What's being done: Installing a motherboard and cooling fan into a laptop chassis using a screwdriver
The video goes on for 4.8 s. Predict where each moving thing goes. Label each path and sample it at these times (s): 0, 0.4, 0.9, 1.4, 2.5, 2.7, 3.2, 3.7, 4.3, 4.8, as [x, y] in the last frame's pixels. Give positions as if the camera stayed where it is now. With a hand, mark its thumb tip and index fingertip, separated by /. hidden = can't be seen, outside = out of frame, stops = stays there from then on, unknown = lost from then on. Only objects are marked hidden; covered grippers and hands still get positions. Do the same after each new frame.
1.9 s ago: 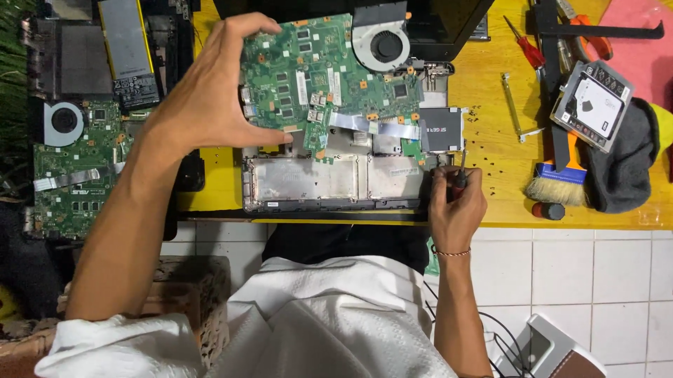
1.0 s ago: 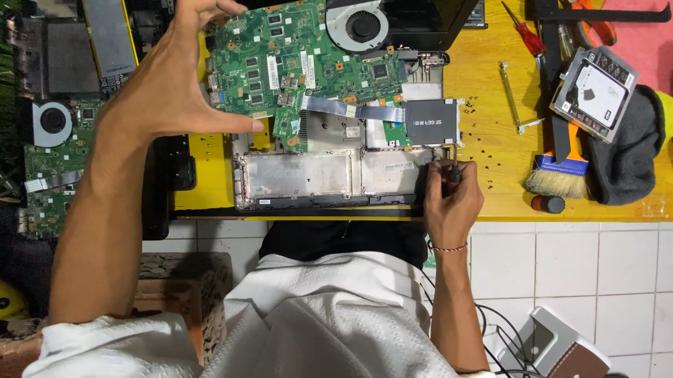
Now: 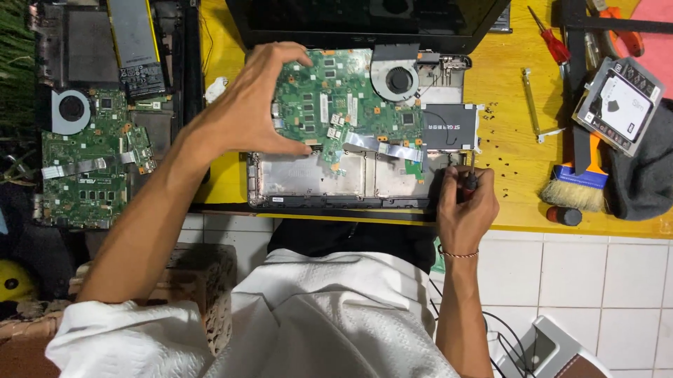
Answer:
screwdriver with red and black handle: [470, 178] [470, 180] [468, 180] [468, 182] [466, 181] [466, 182] [457, 184] [429, 181] [330, 191] [349, 189]
left hand: [307, 152]/[307, 65] [310, 155]/[310, 81] [316, 162]/[313, 85] [322, 177]/[318, 181] [295, 174]/[296, 174] [287, 171]/[291, 170] [274, 166]/[280, 162] [280, 187]/[288, 185] [278, 186]/[287, 184] [293, 185]/[300, 186]
right hand: [452, 172]/[457, 179] [452, 169]/[457, 181] [451, 169]/[456, 183] [450, 170]/[456, 183] [450, 169]/[455, 183] [451, 170]/[455, 182] [445, 168]/[450, 183] [437, 194]/[434, 185] [334, 194]/[336, 186] [354, 192]/[353, 184]

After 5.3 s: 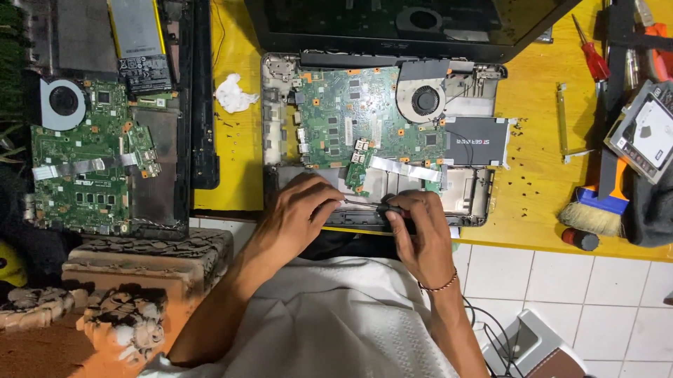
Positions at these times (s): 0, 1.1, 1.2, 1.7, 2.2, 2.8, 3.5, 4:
screwdriver with red and black handle: [383, 207] [390, 206] [392, 207] [393, 209] [454, 218] [376, 222] [371, 220] [531, 160]
left hand: [336, 197]/[343, 196] [344, 195]/[352, 192] [347, 197]/[353, 194] [351, 198]/[352, 198] [350, 200]/[356, 199] [336, 208]/[340, 206] [332, 204]/[336, 203] [341, 218]/[343, 189]
right hand: [391, 211]/[389, 204] [394, 208]/[392, 203] [394, 208]/[393, 202] [398, 212]/[398, 211] [474, 231]/[459, 214] [385, 230]/[386, 220] [376, 223]/[376, 214] [522, 159]/[522, 156]

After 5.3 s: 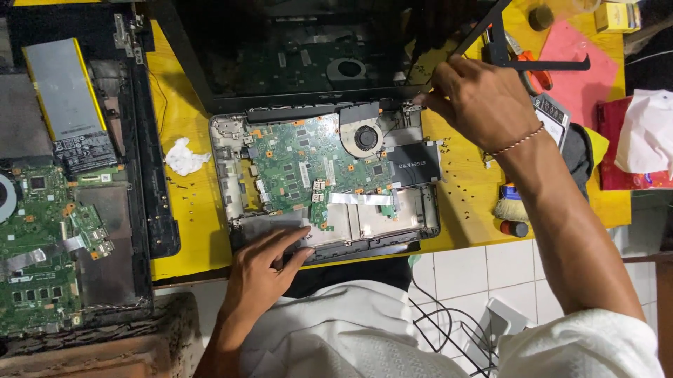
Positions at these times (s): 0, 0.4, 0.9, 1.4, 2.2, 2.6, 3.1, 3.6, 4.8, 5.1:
right hand: [417, 101]/[442, 87] [413, 95]/[441, 78] [411, 98]/[429, 71] [430, 105]/[425, 82] [421, 103]/[437, 78] [419, 105]/[435, 75] [430, 99]/[431, 83] [417, 92]/[434, 74] [434, 98]/[430, 83] [431, 97]/[431, 84]

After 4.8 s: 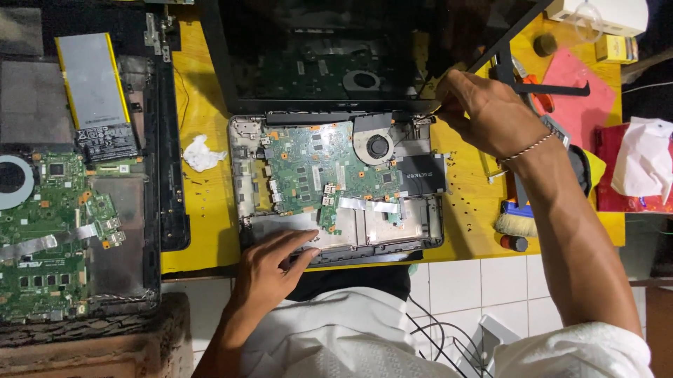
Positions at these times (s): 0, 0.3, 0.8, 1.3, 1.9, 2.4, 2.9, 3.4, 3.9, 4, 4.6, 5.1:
screwdriver with red and black handle: [444, 106] [445, 106] [444, 108] [408, 210] [379, 228] [368, 241] [332, 247] [337, 237] [312, 141] [300, 131] [268, 126] [263, 124]
left hand: [315, 254]/[315, 232] [316, 254]/[315, 234] [301, 246]/[308, 228] [305, 243]/[310, 238] [311, 243]/[311, 244] [291, 241]/[290, 238] [282, 243]/[284, 238] [286, 246]/[276, 223] [281, 241]/[279, 223] [282, 241]/[278, 226] [286, 236]/[282, 220] [287, 237]/[284, 220]
right hand: [446, 113]/[443, 99] [443, 112]/[444, 100] [444, 114]/[440, 100] [402, 209]/[414, 199] [377, 230]/[389, 222] [365, 244]/[377, 231] [335, 250]/[346, 236] [338, 244]/[351, 230] [309, 147]/[317, 133] [296, 137]/[301, 123] [271, 134]/[265, 116] [271, 133]/[258, 114]

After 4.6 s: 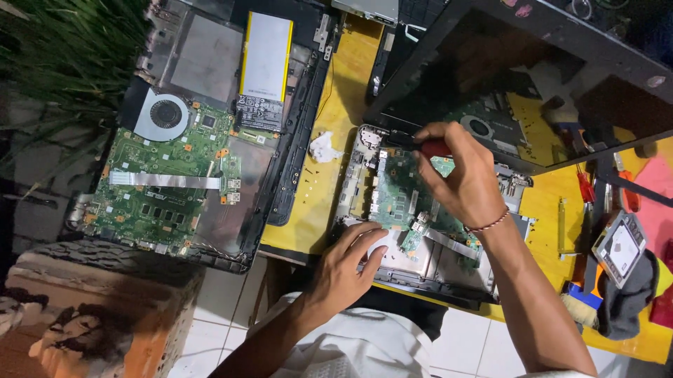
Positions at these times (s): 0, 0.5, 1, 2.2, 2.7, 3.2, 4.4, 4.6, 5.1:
green motherboard with cooling fan and SSD attached: [431, 203] [431, 203] [431, 203] [434, 200] [435, 206] [437, 213] stops
screwdriver with red and black handle: [419, 147] [416, 144] [442, 147] [431, 152] [429, 147] [429, 148] [513, 174] [578, 202] [562, 215]
left hand: [383, 247]/[385, 232] [383, 249]/[385, 232] [385, 246]/[388, 232] [380, 237]/[378, 218] [382, 236]/[384, 226] [386, 247]/[388, 239] stops
right hand: [417, 155]/[421, 138] [417, 154]/[418, 135] [438, 149]/[448, 137] [434, 160]/[452, 142] [430, 153]/[443, 136] [424, 151]/[436, 132] [533, 178]/[557, 166] [607, 207]/[628, 205] [583, 224]/[592, 225]

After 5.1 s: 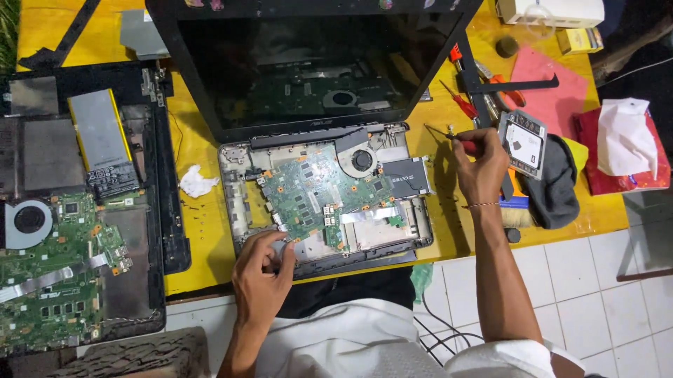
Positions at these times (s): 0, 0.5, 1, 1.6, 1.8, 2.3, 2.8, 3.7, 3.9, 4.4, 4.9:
green motherboard with cooling fan and SSD attached: [332, 193] [333, 193] [329, 192] [312, 192] [303, 193] [295, 194] stops
screwdriver with red and black handle: [455, 140] [446, 149] stops
left hand: [288, 247]/[284, 237] [289, 246]/[282, 234] [286, 242]/[264, 224] [273, 242]/[241, 221] [267, 239]/[232, 219] [264, 239]/[221, 216] [266, 239]/[221, 218] [267, 238]/[219, 216] [268, 238]/[222, 218] [266, 238]/[224, 216] [241, 240]/[216, 216]
right hand: [457, 142]/[463, 139] [437, 154]/[439, 154] [363, 175]/[380, 162] [347, 175]/[367, 172] [342, 176]/[360, 176] [338, 176]/[357, 177] [339, 177]/[357, 178] [335, 177]/[349, 178] [334, 178]/[350, 177] [340, 176]/[350, 172] [345, 173]/[353, 167]

